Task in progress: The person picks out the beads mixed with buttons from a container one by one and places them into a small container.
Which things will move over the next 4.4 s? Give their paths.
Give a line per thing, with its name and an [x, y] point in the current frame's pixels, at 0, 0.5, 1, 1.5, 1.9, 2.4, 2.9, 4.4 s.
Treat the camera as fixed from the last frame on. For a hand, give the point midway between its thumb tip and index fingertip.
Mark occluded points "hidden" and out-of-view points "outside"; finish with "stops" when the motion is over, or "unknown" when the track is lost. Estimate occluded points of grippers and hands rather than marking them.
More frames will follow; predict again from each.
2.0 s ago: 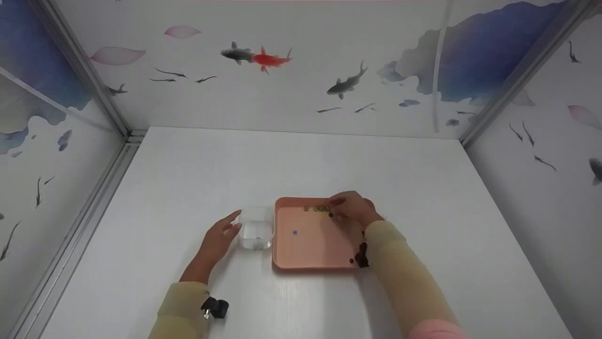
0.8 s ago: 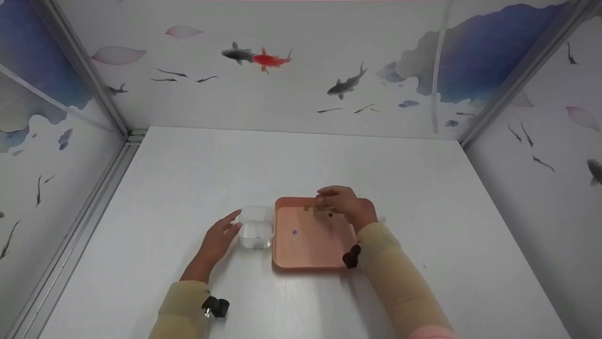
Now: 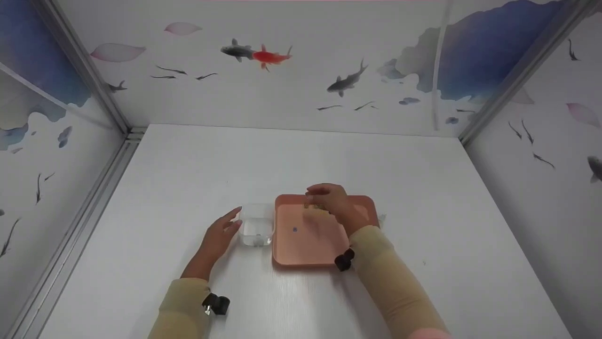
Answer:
olive green translucent bead: [308, 197] [300, 198] [290, 201] [279, 204] [272, 207] [267, 209] [261, 211] [256, 218]
right hand: [312, 195] [302, 196] [293, 200] [283, 205] [276, 208] [270, 210] [264, 212] [258, 219]

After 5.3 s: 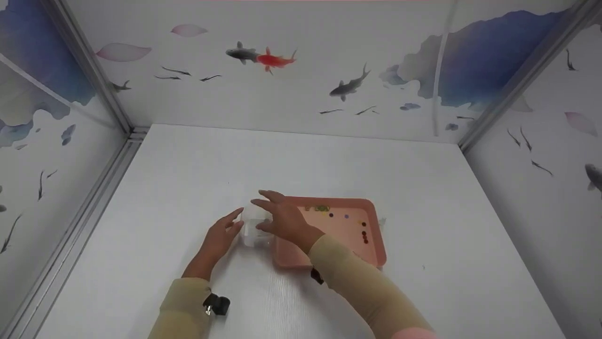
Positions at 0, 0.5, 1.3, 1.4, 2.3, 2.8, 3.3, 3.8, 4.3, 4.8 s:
right hand: [260, 214] [266, 212] [285, 204] [288, 203] [307, 195] [315, 193] [321, 190] [328, 189] stops

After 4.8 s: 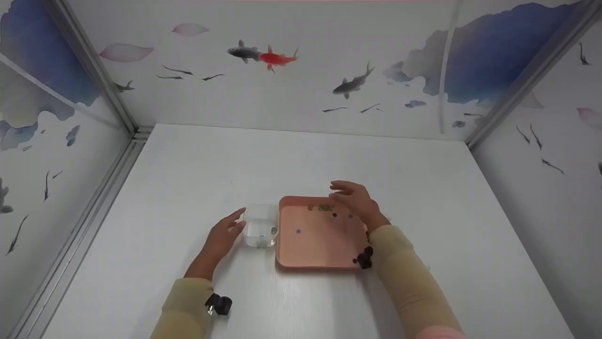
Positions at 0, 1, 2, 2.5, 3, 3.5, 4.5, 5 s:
right hand: [335, 190] [335, 201] [333, 209] stops

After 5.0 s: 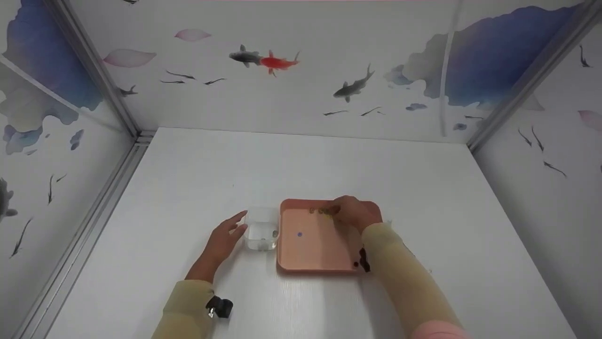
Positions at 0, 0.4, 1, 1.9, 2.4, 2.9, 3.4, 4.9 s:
olive green translucent bead: [330, 211] [331, 210] [332, 207] [325, 200] [323, 200] [317, 201] [311, 201] [283, 204]
right hand: [336, 214] [336, 214] [336, 211] [328, 198] [327, 196] [323, 197] [316, 199] [289, 202]

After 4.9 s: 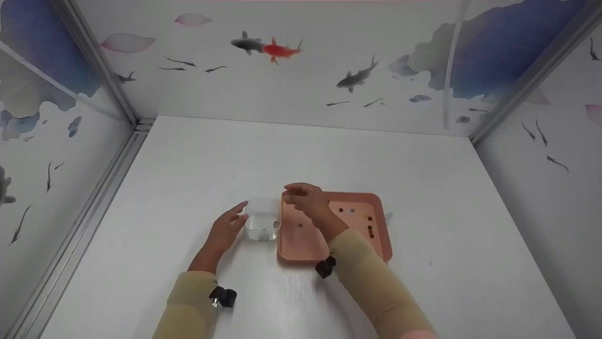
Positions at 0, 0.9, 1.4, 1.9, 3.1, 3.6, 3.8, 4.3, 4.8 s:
olive green translucent bead: [285, 195] [270, 196] [265, 201] [262, 205] [261, 211] hidden hidden hidden [275, 228]
right hand: [291, 193] [275, 197] [268, 201] [266, 205] [265, 210] [269, 205] [270, 205] [279, 203] [291, 199]

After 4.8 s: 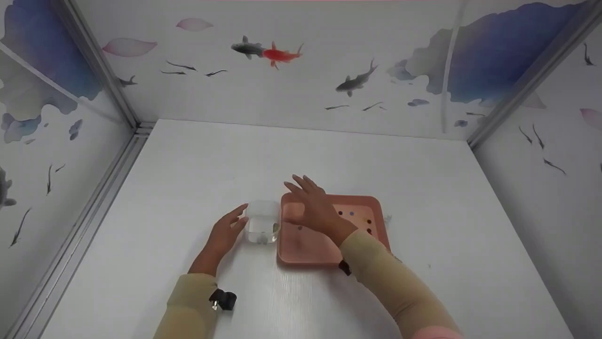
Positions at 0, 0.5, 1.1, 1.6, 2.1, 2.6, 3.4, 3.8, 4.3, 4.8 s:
right hand: [290, 202] [301, 198] [311, 193] [317, 193] [323, 193] [328, 192] [330, 200] [331, 204] stops

